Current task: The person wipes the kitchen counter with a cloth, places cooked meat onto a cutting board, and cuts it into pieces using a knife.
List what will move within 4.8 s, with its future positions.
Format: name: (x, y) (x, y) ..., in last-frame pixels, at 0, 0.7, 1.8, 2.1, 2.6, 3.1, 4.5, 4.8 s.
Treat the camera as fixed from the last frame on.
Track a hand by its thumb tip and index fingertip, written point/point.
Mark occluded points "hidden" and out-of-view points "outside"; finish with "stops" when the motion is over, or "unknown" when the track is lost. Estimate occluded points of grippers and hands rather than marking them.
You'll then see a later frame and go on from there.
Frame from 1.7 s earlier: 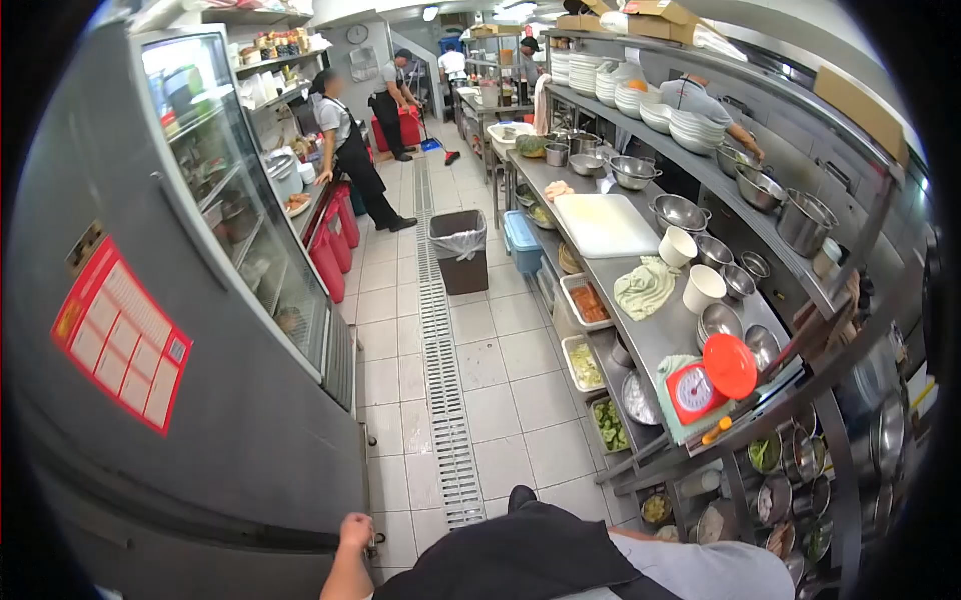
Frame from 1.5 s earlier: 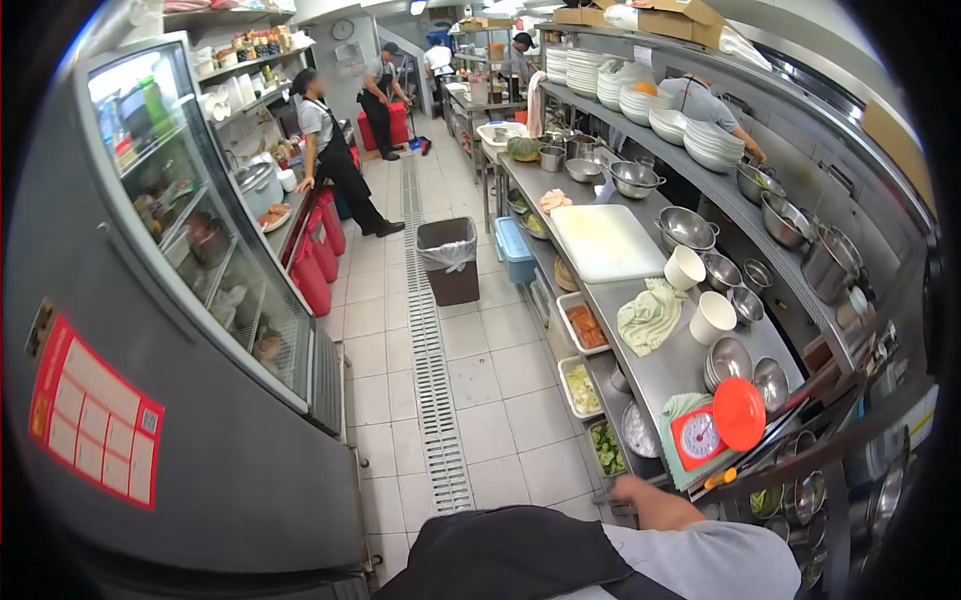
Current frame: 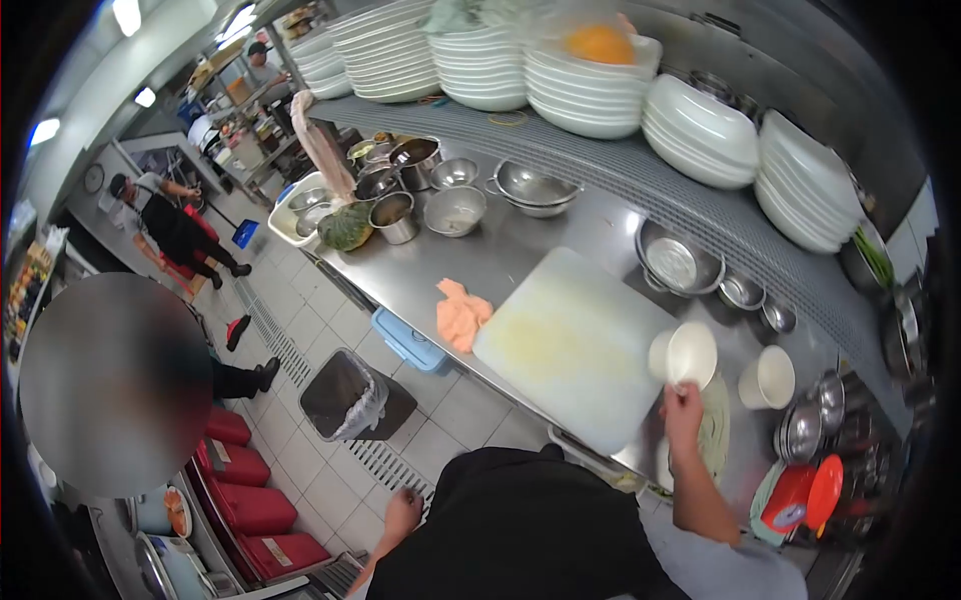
white paper tub: (685, 355) (554, 340) (451, 271) stops
orange cloth: (461, 315) (406, 266) (399, 260) stops
steel bowl with yellow residue: (453, 174) (453, 174) (463, 182) (439, 164) (465, 210) (440, 189) (599, 372) (598, 371)
steel mixing bowl: (455, 211) (455, 211) (455, 211) (455, 211) (455, 211) (439, 194) (597, 376) (596, 375)
small steel bowl: (740, 291) (740, 291) (740, 291) (740, 291) (740, 291) (740, 291) (694, 321) (683, 331)
left hand: (420, 495)/(414, 494) (410, 269)/(411, 248) (445, 196)/(447, 193) (426, 173)/(426, 168) (432, 218)/(422, 238) (412, 196)/(410, 201) (549, 374)/(541, 382) (547, 368)/(541, 377)
right hand: (666, 389)/(672, 391) (545, 379)/(555, 373) (518, 426)/(529, 424) (520, 436)/(531, 434) (519, 406)/(529, 401) (648, 441)/(664, 438) (719, 315)/(726, 305) (729, 319)/(735, 311)

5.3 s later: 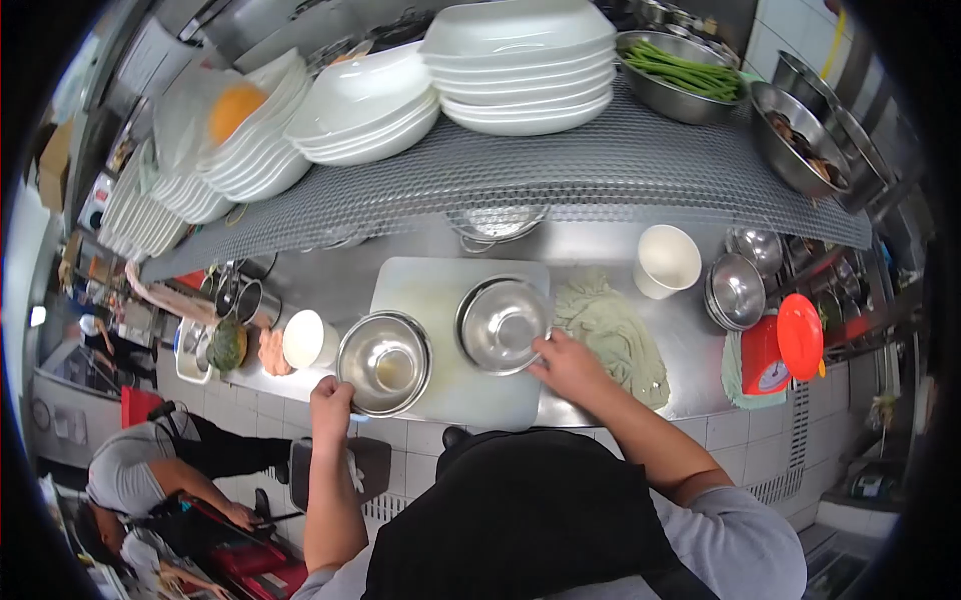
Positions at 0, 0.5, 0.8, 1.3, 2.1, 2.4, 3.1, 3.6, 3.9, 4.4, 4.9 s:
white paper tub: (667, 261) (667, 261) (667, 261) (667, 261) (667, 261) (667, 261) (667, 261) (657, 237) (581, 238) (651, 242) (647, 245)
pale green cloth: (613, 336) (611, 339) (598, 296) (597, 303) (636, 353) (619, 345) (688, 366) (695, 369) stops
steel bowl with yellow residue: (383, 363) (493, 327) (479, 342) (465, 364) (470, 494) (540, 481) (552, 475) (617, 355) stops
steel mixing bowl: (387, 366) (493, 331) (482, 344) (468, 366) (473, 492) (542, 479) (556, 474) (618, 362) hidden hidden hidden
small steel bowl: (503, 324) (503, 331) (493, 342) (479, 364) (483, 491) (551, 477) (561, 469) hidden hidden hidden hidden
steel colander with handles: hidden hidden hidden hidden (345, 215) (345, 215) (345, 215) (345, 215) (345, 215) (345, 215) (338, 253)
large steel drip bowl: hidden hidden hidden hidden (354, 229) (354, 229) (354, 229) (354, 229) (354, 229) (354, 229) (341, 261)
browned piece of cooked meat: hidden hidden hidden hidden (323, 228) (323, 228) (323, 228) (323, 228) (323, 228) (323, 228) (316, 257)
batch of golden fried strips: hidden hidden hidden hidden (348, 212) (348, 212) (348, 212) (348, 212) (348, 212) (348, 212) (350, 248)
left hand: (352, 384)/(350, 392) (466, 349)/(448, 335) (453, 361)/(453, 354) (445, 387)/(443, 376) (448, 506)/(443, 484) (524, 502)/(517, 487) (526, 492)/(509, 471) (569, 407)/(555, 392) (373, 408)/(374, 396) (295, 304)/(297, 294) (323, 283)/(325, 274)
right hand: (530, 364)/(535, 344) (595, 356)/(598, 334) (587, 256)/(590, 241) (582, 320)/(580, 296) (624, 364)/(639, 338) (619, 335)/(609, 308) (689, 372)/(684, 345) (657, 272)/(659, 262) (612, 268)/(617, 266) (655, 258)/(665, 257) (573, 364)/(580, 352)

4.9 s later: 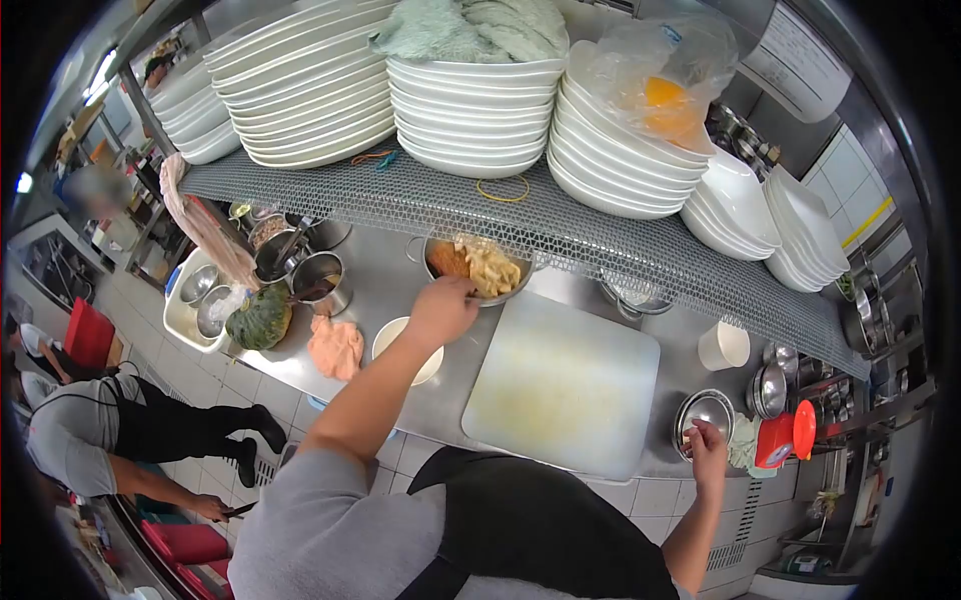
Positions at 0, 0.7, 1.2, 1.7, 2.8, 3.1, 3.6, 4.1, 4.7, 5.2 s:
white paper tub: (724, 346) (724, 346) (724, 346) (724, 346) (724, 346) (723, 341) (601, 370) (416, 356) (414, 350) (420, 347)
browned piece of cooked meat: (447, 259) (439, 296) (439, 296) (449, 285) (565, 368) stops
batch of golden fried strips: (490, 265) (469, 273) (469, 273) (469, 273) (469, 273) (469, 273) (469, 273) (469, 273) (475, 267) (478, 270)
left hand: (466, 296)/(464, 286) (378, 365)/(375, 376) (443, 319)/(424, 288) (451, 309)/(458, 248) (481, 424)/(480, 406) (450, 408)/(442, 400) (428, 382)/(422, 372) (336, 354)/(332, 351) (350, 357)/(345, 355) (407, 368)/(411, 388)
right hand: (688, 429)/(689, 420) (701, 407)/(701, 396) (693, 437)/(690, 428) (686, 461)/(685, 453) (695, 389)/(704, 372) (720, 360)/(723, 356) (643, 399)/(642, 389) (452, 378)/(459, 366) (510, 295)/(513, 309) (521, 278)/(522, 285)

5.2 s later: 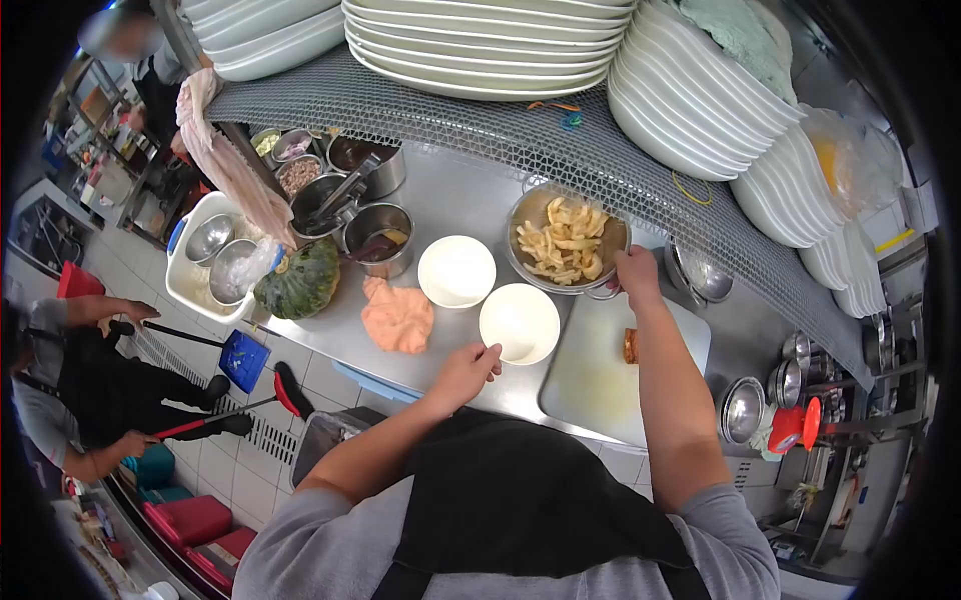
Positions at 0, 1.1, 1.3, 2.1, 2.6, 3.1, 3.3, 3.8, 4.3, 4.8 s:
white paper tub: (520, 324) (539, 299) (539, 299) (539, 299) (539, 299) (539, 299) (535, 297) (525, 378) (326, 572) (208, 592)
batch of golden fried strips: (563, 240) (546, 262) (537, 271) (533, 295) (533, 295) (533, 295) (531, 294) (525, 362) (322, 564) (206, 596)
single golden fried piece: hidden hidden hidden (513, 355) (492, 350) hidden hidden hidden hidden hidden
left hand: (498, 345)/(495, 366) (526, 284)/(484, 250) (525, 276)/(483, 244) (480, 278)/(467, 250) (488, 364)/(479, 342) (510, 301)/(491, 293) (495, 387)/(481, 385) (438, 542)/(431, 540) outside outside
right hand: (613, 255)/(613, 263) (613, 283)/(622, 294) (612, 280)/(621, 291) (623, 244)/(622, 259) (578, 327)/(580, 340) (566, 303)/(566, 316) (554, 303)/(551, 308) (558, 343)/(554, 343) (355, 527)/(351, 525) (211, 572)/(213, 572)

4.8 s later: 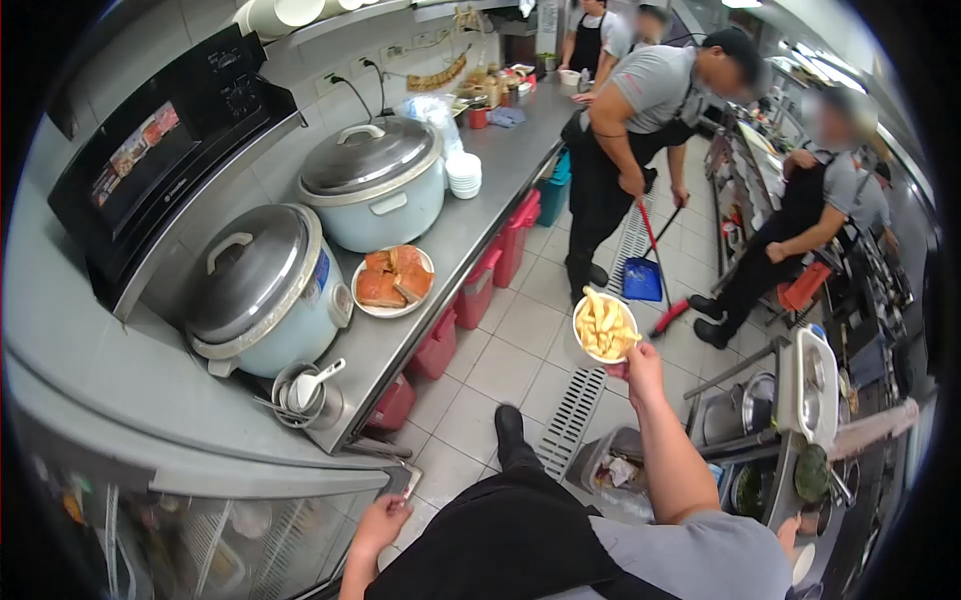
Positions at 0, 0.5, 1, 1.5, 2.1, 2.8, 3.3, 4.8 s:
white paper tub: (604, 328) (511, 183) (501, 142) (501, 142) (501, 142) hidden hidden hidden
orange cloth: (788, 535) (788, 535) (788, 535) (788, 535) (788, 535) (788, 535) (752, 585) outside
batch of golden fried strips: (605, 325) (510, 176) (499, 131) (499, 131) (499, 131) hidden hidden hidden
left hand: (409, 506)/(401, 500) (389, 465)/(379, 473) (383, 449)/(373, 455) (363, 504)/(353, 500) (422, 516)/(419, 502) (743, 576)/(764, 553) (741, 584)/(757, 579) (740, 592)/(741, 598)
right hand: (625, 345)/(619, 345) (526, 196)/(526, 198) (506, 199)/(506, 202) (583, 508)/(591, 509) (603, 592)/(607, 585) outside outside outside

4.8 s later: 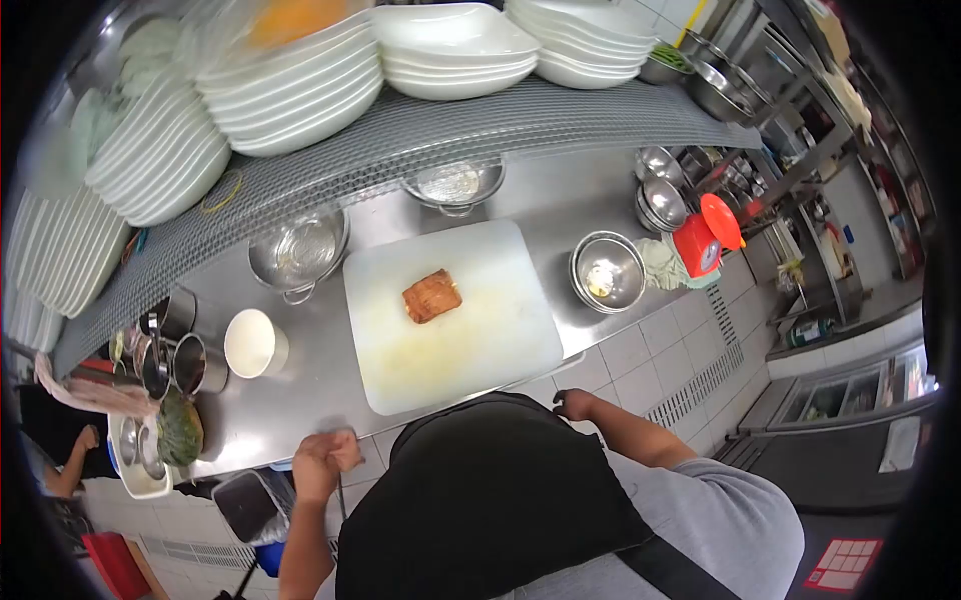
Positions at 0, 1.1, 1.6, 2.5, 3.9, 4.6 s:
orange cloth: (336, 449) (318, 406) (242, 404) (327, 253) hidden (330, 280)
steel colander with handles: (299, 247) (299, 247) (299, 247) (499, 261) (552, 309) (450, 254)
large steel drip bowl: hidden hidden hidden (485, 274) (517, 325) (429, 283)
left hand: (321, 446)/(325, 429) (317, 426)/(305, 405) (259, 419)/(239, 401) (339, 261)/(338, 251) (278, 221)/(270, 209) (345, 294)/(329, 268)
right hand: (550, 412)/(554, 401) (530, 427)/(531, 415) (339, 285)/(332, 253) (560, 332)/(563, 310) (579, 389)/(587, 387) (520, 332)/(525, 310)

